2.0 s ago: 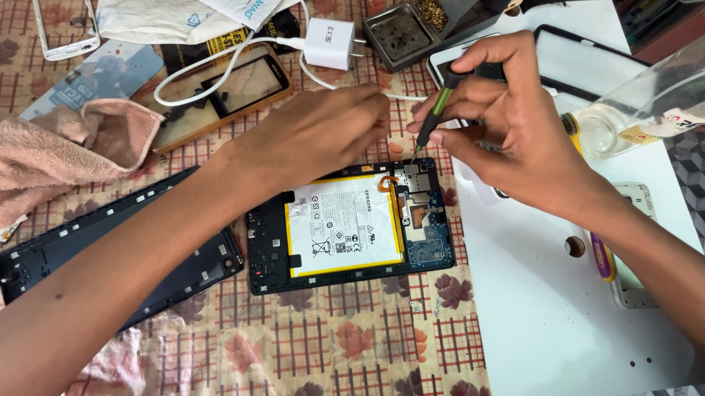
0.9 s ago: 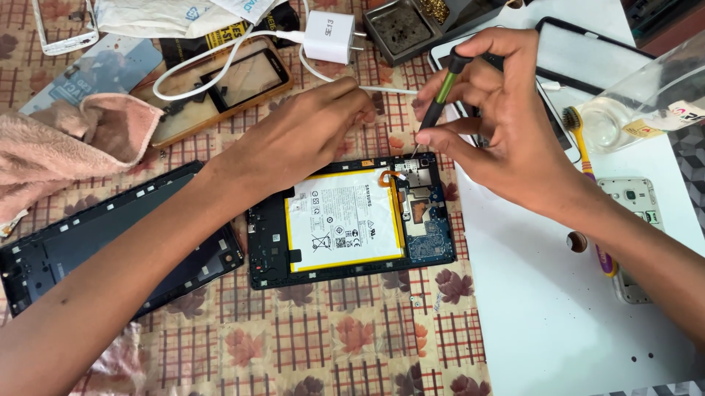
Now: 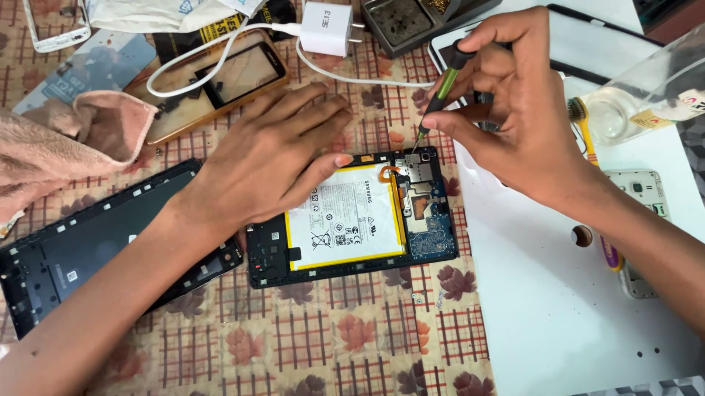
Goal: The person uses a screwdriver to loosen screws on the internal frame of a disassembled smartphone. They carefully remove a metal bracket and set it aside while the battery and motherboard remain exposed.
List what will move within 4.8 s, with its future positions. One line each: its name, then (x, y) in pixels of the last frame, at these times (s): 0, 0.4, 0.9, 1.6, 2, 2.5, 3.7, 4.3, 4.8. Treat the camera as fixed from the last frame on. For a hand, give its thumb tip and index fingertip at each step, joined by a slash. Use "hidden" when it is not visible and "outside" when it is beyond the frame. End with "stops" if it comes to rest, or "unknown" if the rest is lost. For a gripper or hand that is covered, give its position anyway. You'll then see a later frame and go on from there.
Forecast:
left hand: (344, 159)/(340, 116) (355, 168)/(367, 116) (363, 172)/(348, 129) (395, 224)/(408, 166) (390, 223)/(405, 167) stops
right hand: (437, 120)/(478, 56) (446, 120)/(461, 63) (431, 127)/(468, 54) (434, 127)/(468, 53) (432, 112)/(475, 47) (437, 128)/(461, 69) (441, 133)/(464, 65) (443, 122)/(469, 59) (441, 121)/(475, 52)

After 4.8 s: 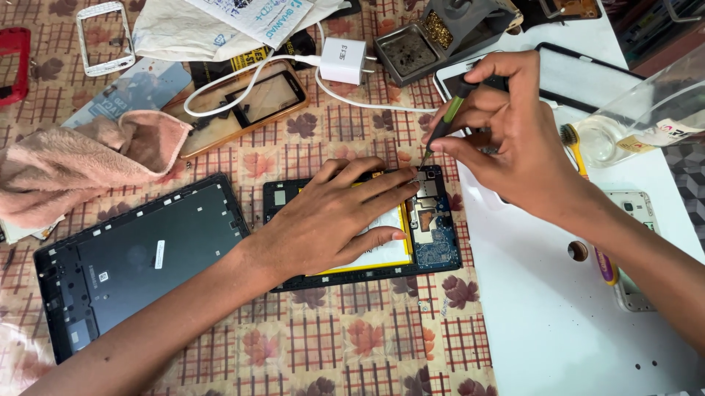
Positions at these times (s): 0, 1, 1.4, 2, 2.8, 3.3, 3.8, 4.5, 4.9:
green and black screwdriver: (451, 113) (481, 85) (482, 83) (468, 94) (471, 107) (475, 107) (477, 107) (478, 106) (469, 109)
left hand: (395, 235)/(410, 187) (413, 166)/(408, 168) (402, 156)/(401, 162) (357, 124)/(353, 124) (392, 216)/(397, 155) (393, 218)/(398, 168) (391, 220)/(393, 170) stops
right hand: (445, 142)/(475, 81) (466, 113)/(517, 55) (466, 112)/(517, 53) (454, 124)/(492, 59) (453, 127)/(500, 73) (460, 126)/(509, 77) (458, 129)/(510, 72) (461, 128)/(511, 73) (456, 147)/(485, 83)

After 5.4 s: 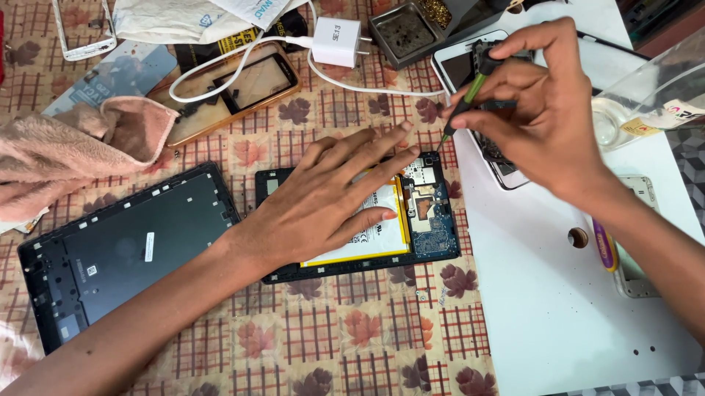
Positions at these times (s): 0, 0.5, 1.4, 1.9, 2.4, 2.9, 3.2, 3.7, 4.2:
green and black screwdriver: (471, 91) (472, 90) (470, 90) (472, 90) (470, 89) (465, 89) (465, 89) (477, 84) (509, 58)
left hand: (390, 215)/(408, 151) (389, 216)/(397, 168) (381, 203)/(384, 169) (384, 205)/(387, 167) (384, 204)/(387, 165) (383, 205)/(386, 166) (384, 204)/(387, 166) (393, 190)/(408, 156) (429, 148)/(421, 153)
right hand: (464, 109)/(497, 49) (472, 117)/(495, 67) (460, 118)/(503, 56) (463, 123)/(493, 60) (457, 115)/(496, 43) (455, 132)/(491, 65) (450, 139)/(491, 67) (473, 119)/(506, 67) (492, 92)/(564, 33)

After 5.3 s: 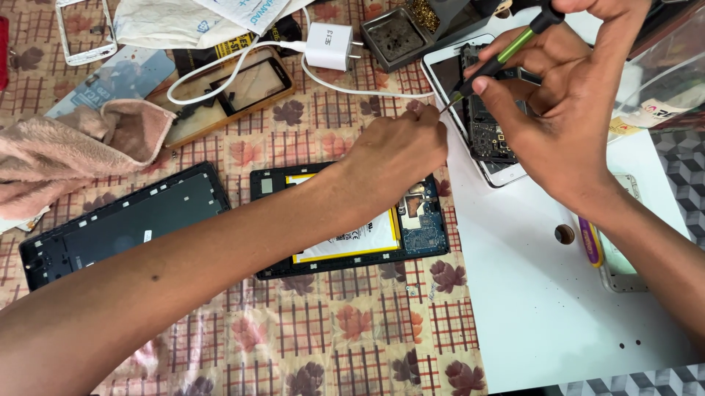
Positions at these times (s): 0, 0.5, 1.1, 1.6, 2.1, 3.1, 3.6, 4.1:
green and black screwdriver: (510, 52) (506, 52) (493, 61) (454, 99) (457, 101) (446, 123) (446, 117) (444, 116)
left hand: (394, 149)/(415, 134) (359, 111)/(356, 124) (358, 118)/(349, 125) (339, 183)/(380, 177) (344, 199)/(392, 176) (341, 211)/(390, 195) (346, 207)/(390, 194) (346, 213)/(389, 196)
right hand: (488, 78)/(574, 11) (488, 80)/(594, 1) (474, 90)/(538, 32) (436, 123)/(484, 58) (439, 125)/(491, 71) (436, 141)/(469, 83) (446, 133)/(437, 91) (444, 130)/(434, 90)

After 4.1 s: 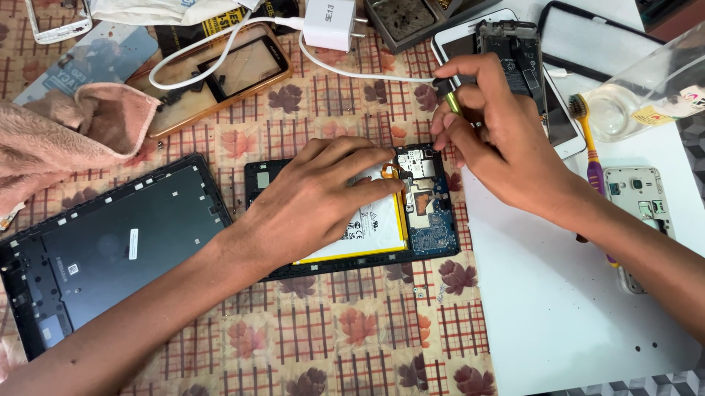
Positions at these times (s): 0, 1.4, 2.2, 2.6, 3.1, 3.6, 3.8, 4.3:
green and black screwdriver: (453, 103) (418, 122) (454, 95) (464, 86) (467, 102) (482, 88) (478, 97) (466, 116)
left hand: (347, 206)/(392, 188) (352, 205)/(392, 189) (346, 208)/(401, 199) (348, 219)/(399, 202) stops
right hand: (452, 118)/(443, 74) (412, 136)/(397, 99) (444, 106)/(484, 51) (449, 119)/(504, 43) (460, 138)/(506, 61) (467, 115)/(527, 46) (467, 124)/(521, 56) (460, 146)/(505, 75)

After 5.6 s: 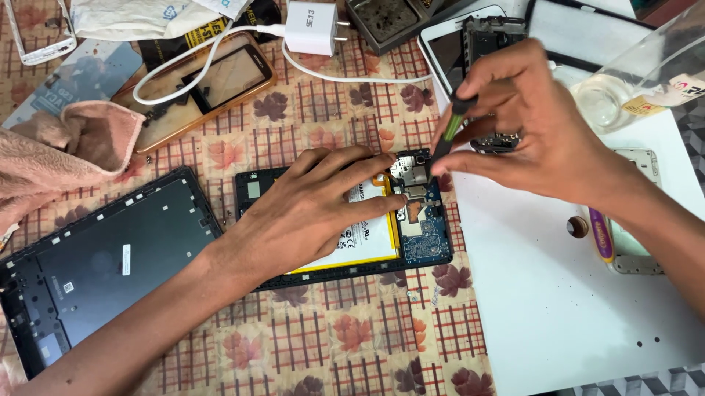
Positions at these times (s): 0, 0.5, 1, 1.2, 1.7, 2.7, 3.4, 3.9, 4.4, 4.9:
green and black screwdriver: (451, 131) (457, 108) (436, 126) (451, 105) (459, 94) (449, 144) (451, 132) (444, 126) (439, 125) (437, 125)
opened tablet with exposed battery: (344, 219) (344, 219) (344, 219) (344, 220) (344, 219) (352, 268) stops
left hand: (340, 225)/(398, 205) (343, 228)/(392, 210) (344, 228)/(391, 211) (344, 229)/(390, 211) (339, 221)/(401, 208) (366, 278)/(406, 274) (364, 275)/(409, 274) (363, 272)/(409, 268) (357, 263)/(408, 269) (358, 263)/(410, 267)
right hand: (447, 156)/(470, 86) (456, 127)/(505, 66) (446, 150)/(478, 102) (449, 132)/(484, 72) (452, 121)/(489, 49) (452, 171)/(460, 100) (453, 155)/(463, 85) (442, 148)/(452, 82) (435, 145)/(449, 85) (432, 144)/(445, 83)

